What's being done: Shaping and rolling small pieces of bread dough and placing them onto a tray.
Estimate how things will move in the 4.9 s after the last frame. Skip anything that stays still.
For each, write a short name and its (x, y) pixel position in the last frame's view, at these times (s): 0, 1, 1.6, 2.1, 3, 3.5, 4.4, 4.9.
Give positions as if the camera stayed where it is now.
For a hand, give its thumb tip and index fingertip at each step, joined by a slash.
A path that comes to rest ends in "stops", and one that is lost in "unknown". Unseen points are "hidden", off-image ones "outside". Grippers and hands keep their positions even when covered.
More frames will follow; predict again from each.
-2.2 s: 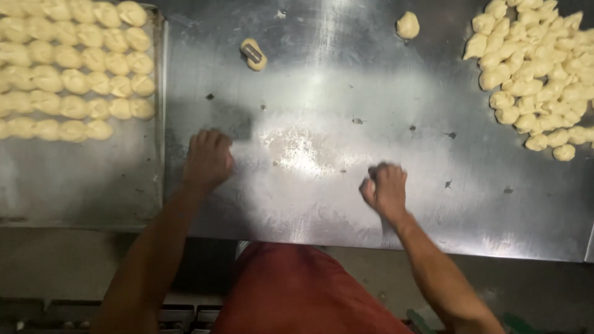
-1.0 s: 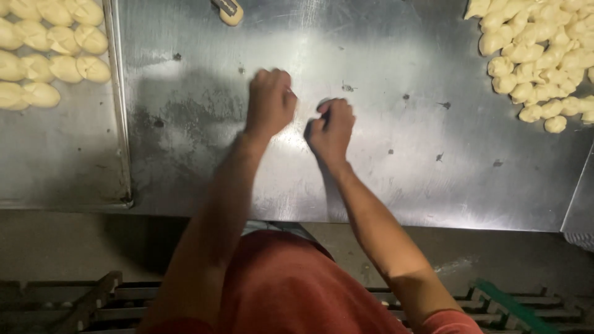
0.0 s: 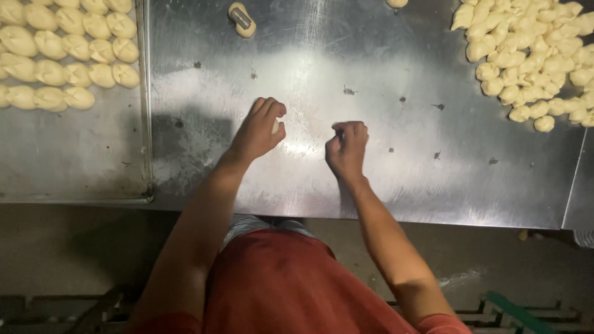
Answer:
small razor blade: (240, 18) (240, 18) (240, 18) (240, 18) (225, 12) (315, 146) (211, 137) (217, 140)
small dough ball: (276, 125) hidden (232, 134) (242, 122) (247, 121) (249, 120) (244, 140) (243, 141)
small dough ball: hidden hidden (347, 171) (259, 127) (260, 121) stops
left hand: (281, 125)/(284, 114) (252, 128)/(254, 117) (237, 143)/(231, 112) (247, 137)/(239, 104) (259, 135)/(262, 111) (254, 131)/(245, 105) (242, 158)/(237, 134) (242, 153)/(233, 136)
right hand: (334, 142)/(335, 129) (346, 166)/(344, 158) (345, 174)/(348, 164) (260, 134)/(268, 112) (276, 23)/(272, 21) (337, 153)/(343, 149) (243, 141)/(248, 137) (249, 143)/(255, 143)

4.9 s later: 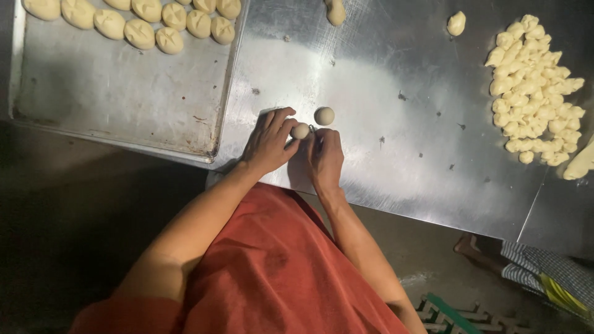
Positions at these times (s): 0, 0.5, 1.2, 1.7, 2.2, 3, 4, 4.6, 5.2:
small razor blade: (312, 129) (308, 137) (314, 130) (313, 142) (341, 117) (356, 128) (356, 139) (368, 46) (364, 13)
small dough ball: (300, 131) (301, 130) (306, 132) (310, 132) (319, 143) stops
small dough ball: (324, 116) (324, 116) (324, 116) (324, 116) (325, 114) (331, 117) (335, 122) (348, 132) (348, 132)
left hand: (296, 142)/(296, 125) (294, 141)/(294, 127) (294, 142)/(303, 120) (300, 139)/(301, 127) (309, 133)/(311, 107) (328, 131)/(321, 111) (326, 130)/(324, 118) (264, 172)/(261, 159) (299, 169)/(292, 139)
right hand: (310, 135)/(316, 136) (307, 145)/(309, 139) (310, 137)/(314, 135) (309, 151)/(313, 146) (335, 123)/(339, 121) (346, 135)/(348, 133) (345, 149)/(348, 145) (363, 48)/(369, 44) (358, 128)/(358, 97)

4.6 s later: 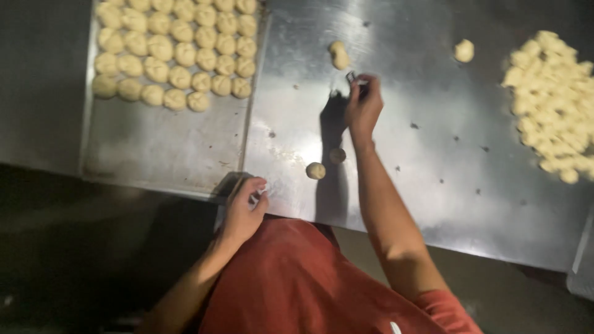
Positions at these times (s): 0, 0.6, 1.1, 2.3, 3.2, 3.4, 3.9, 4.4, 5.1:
small razor blade: (351, 79) (330, 49) stops
small dough ball: (316, 171) (316, 171) (245, 130) (196, 90) stops
small dough ball: (338, 155) (338, 155) (313, 150) (216, 94) stops
clump of dough pieces: hidden hidden hidden hidden hidden hidden (522, 113) (508, 145) outside
left hand: (267, 195)/(264, 184) (299, 192)/(291, 164) (248, 138)/(245, 119) (272, 189)/(281, 160) (300, 163)/(303, 144) (295, 169)/(298, 149) (293, 173)/(296, 153) (284, 173)/(288, 152) (294, 158)/(299, 139)
right hand: (355, 83)/(360, 79) (356, 154)/(351, 124) (307, 154)/(317, 140) (329, 172)/(347, 159) (471, 150)/(511, 148) (490, 130)/(537, 122) (516, 131)/(531, 121) (502, 157)/(517, 151) outside

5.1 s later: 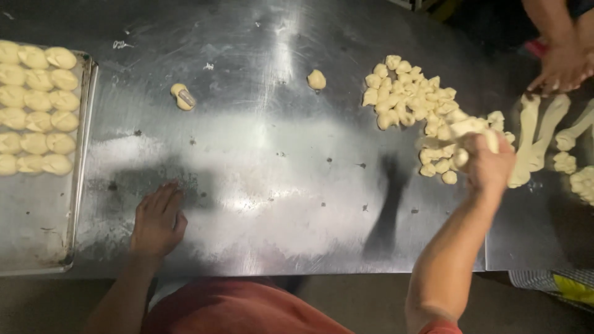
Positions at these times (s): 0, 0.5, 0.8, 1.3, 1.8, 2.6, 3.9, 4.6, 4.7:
clump of dough pieces: (471, 133) (325, 86) (233, 119) (230, 118) (222, 122) stops
lumpy dough piece: hidden hidden hidden hidden hidden (259, 190) (195, 200) (265, 129) (255, 121)
small dough ball: hidden hidden hidden hidden hidden hidden (241, 190) (277, 221) (268, 226)
left hand: (178, 213)/(180, 192) (177, 212)/(176, 191) (180, 212)/(181, 191) (184, 215)/(182, 192) (190, 212)/(187, 191) (259, 202)/(256, 193) (210, 200)/(208, 194) (277, 168)/(276, 141) (274, 216)/(274, 195)
right hand: (476, 138)/(478, 131) (318, 91)/(336, 75) (236, 169)/(246, 145) (259, 102)/(279, 92) (290, 51)/(296, 54) (413, 144)/(411, 145) (237, 192)/(242, 182) (275, 225)/(282, 214) (258, 231)/(270, 213)

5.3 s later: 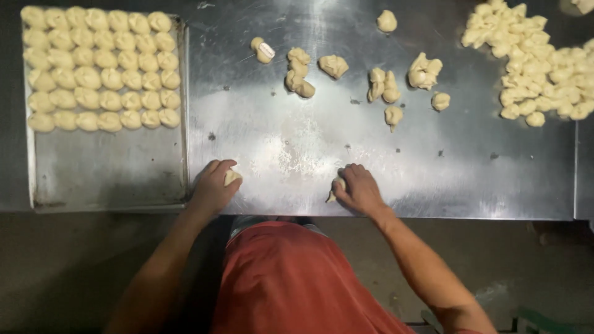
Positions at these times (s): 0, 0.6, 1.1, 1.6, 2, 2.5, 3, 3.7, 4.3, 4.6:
small dough ball: (231, 176) hidden hidden hidden hidden hidden hidden hidden (255, 155) (252, 156)
left hand: (239, 182)/(234, 164) (252, 189)/(253, 180) (280, 135)/(276, 131) (247, 141)/(246, 138) (286, 149)/(288, 142) (266, 101)/(265, 98) (236, 161)/(237, 153) (274, 142)/(275, 134) (259, 155)/(259, 140) (242, 162)/(246, 164)
right hand: (337, 183)/(341, 173) (336, 208)/(332, 198) (309, 152)/(309, 147) (368, 154)/(369, 148) (314, 160)/(313, 151) (333, 120)/(336, 112) (357, 176)/(356, 167) (309, 149)/(306, 139) (333, 162)/(332, 155) (341, 182)/(338, 173)

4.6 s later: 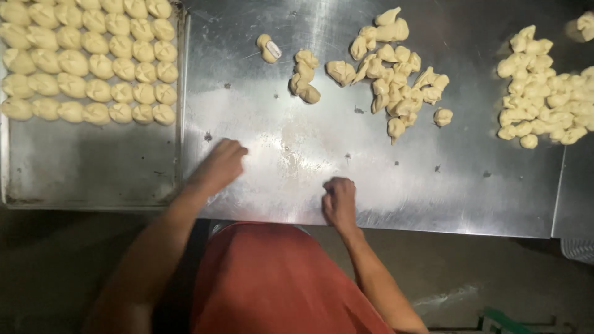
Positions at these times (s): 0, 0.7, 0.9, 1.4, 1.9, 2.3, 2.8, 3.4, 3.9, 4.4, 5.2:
small razor blade: (274, 49) (274, 49) (274, 49) (274, 49) (286, 63) (336, 206) (286, 186) (260, 178) (262, 187) (271, 184) (299, 176)
small dough ball: (242, 162) (237, 163) (250, 158) (249, 166) (252, 162) (255, 161) (258, 179) stops
small dough ball: hidden (318, 182) (272, 159) (279, 160) stops
left hand: (229, 165)/(233, 168) (242, 171)/(238, 148) (251, 166)/(255, 140) (256, 174)/(251, 146) (258, 175)/(257, 144) (260, 167)/(260, 146) (260, 197)/(254, 164) (256, 191)/(252, 175) (256, 186)/(249, 177) (262, 196)/(253, 172) (258, 188)/(253, 176)
right hand: (329, 195)/(328, 186) (311, 188)/(322, 171) (267, 166)/(276, 152) (289, 90)/(288, 76) (283, 71)/(292, 72) (338, 212)/(339, 210) (291, 190)/(295, 187) (264, 185)/(268, 181) (267, 195)/(269, 190) (273, 190)/(276, 187) (300, 182)/(303, 183)

